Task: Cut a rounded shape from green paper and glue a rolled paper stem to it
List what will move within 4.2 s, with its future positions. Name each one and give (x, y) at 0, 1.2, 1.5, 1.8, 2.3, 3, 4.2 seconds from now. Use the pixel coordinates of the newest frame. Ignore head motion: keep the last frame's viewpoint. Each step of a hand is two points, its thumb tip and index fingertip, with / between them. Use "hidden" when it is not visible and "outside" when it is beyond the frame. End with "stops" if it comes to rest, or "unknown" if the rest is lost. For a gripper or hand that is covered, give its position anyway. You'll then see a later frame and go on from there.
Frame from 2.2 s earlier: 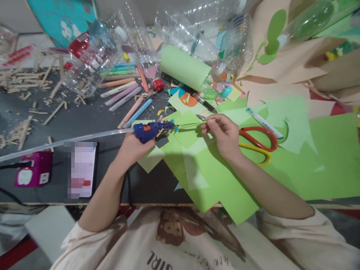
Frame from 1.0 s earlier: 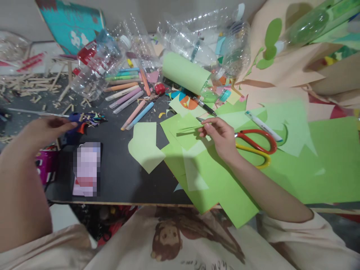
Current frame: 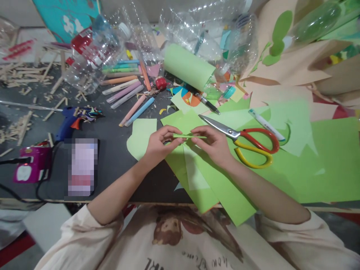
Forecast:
left hand: (186, 139)/(179, 135) (185, 139)/(182, 137) (185, 140)/(183, 138) (184, 141)/(183, 138) (186, 144)/(185, 142) (183, 137)/(174, 137) (186, 140)/(175, 140)
right hand: (190, 139)/(191, 134) (189, 140)/(188, 140) (188, 141)/(188, 141) (188, 140)/(187, 142) (186, 143)/(185, 144) (189, 140)/(188, 141) (189, 141)/(188, 144)

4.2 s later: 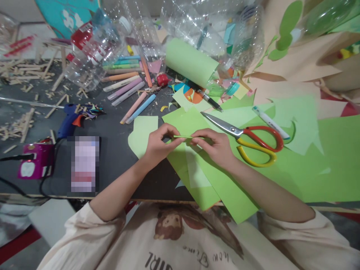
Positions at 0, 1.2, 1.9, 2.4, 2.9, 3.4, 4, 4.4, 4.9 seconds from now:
thin rolled green paper stem: (188, 137) (189, 138) (191, 135) (191, 135) (188, 143) (191, 133) (199, 122) (198, 120) (184, 131)
small green paper rectangle: (181, 123) (181, 123) (181, 123) (181, 123) (181, 123) (181, 123) (181, 127) (173, 117) (184, 129)
left hand: (188, 137)/(176, 138) (185, 137)/(186, 137) (184, 135)/(177, 135) (160, 119)/(161, 131) (190, 146)/(187, 147) (153, 118)/(159, 127) (177, 132)/(180, 130) (157, 114)/(155, 115) (177, 131)/(179, 124)
right hand: (191, 139)/(189, 142) (192, 140)/(186, 141) (195, 137)/(193, 136) (197, 136)/(195, 135) (187, 147)/(191, 143) (197, 136)/(193, 136) (201, 128)/(198, 123) (203, 129)/(195, 126) (199, 137)/(189, 128)

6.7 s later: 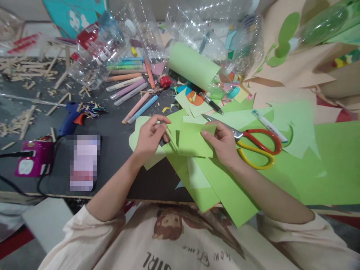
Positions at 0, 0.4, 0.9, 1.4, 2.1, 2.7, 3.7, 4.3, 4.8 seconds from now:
thin rolled green paper stem: (170, 140) (167, 142) (169, 140) (159, 136) (147, 119) stops
small green paper rectangle: hidden (188, 139) (191, 151) (202, 140) (188, 148) (189, 153) (188, 152) (188, 149) (188, 147)
left hand: (170, 123)/(169, 124) (180, 132)/(178, 130) (183, 139)/(184, 137) (168, 135)/(167, 138) (183, 137)/(185, 135) (185, 143)/(190, 142) (185, 140)/(185, 140) (184, 137)/(184, 138) (181, 136)/(184, 134)

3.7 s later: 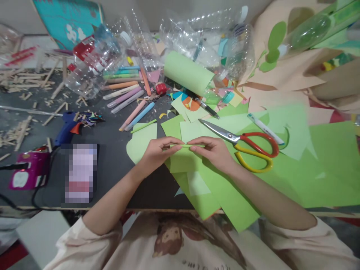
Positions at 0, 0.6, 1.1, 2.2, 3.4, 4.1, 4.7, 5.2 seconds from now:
right hand: (188, 148)/(185, 147) (189, 144)/(188, 144) (192, 142)/(191, 141) (186, 147)/(185, 150) (191, 144)/(191, 144) (191, 145)/(190, 145) (190, 144)/(193, 144) (190, 143)/(192, 142)

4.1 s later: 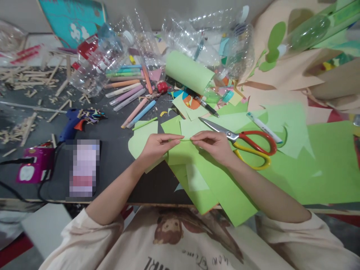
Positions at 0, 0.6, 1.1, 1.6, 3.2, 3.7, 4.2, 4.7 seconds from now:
left hand: (182, 141)/(183, 139) (184, 142)/(184, 140) (184, 144)/(185, 140) (184, 143)/(186, 143) (185, 147)/(185, 150) (186, 147)/(185, 150) (187, 147)/(185, 149) (184, 143)/(186, 144)

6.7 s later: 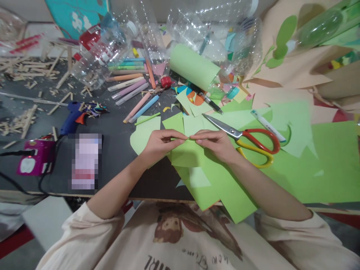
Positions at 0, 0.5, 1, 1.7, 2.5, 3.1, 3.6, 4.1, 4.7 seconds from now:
left hand: (187, 141)/(187, 140) (188, 140)/(187, 138) (186, 140)/(188, 139) (186, 139)/(186, 142) (185, 139)/(186, 141) (183, 137)/(186, 138) (182, 135)/(183, 139) (184, 134)/(182, 140) (185, 141)/(186, 140)

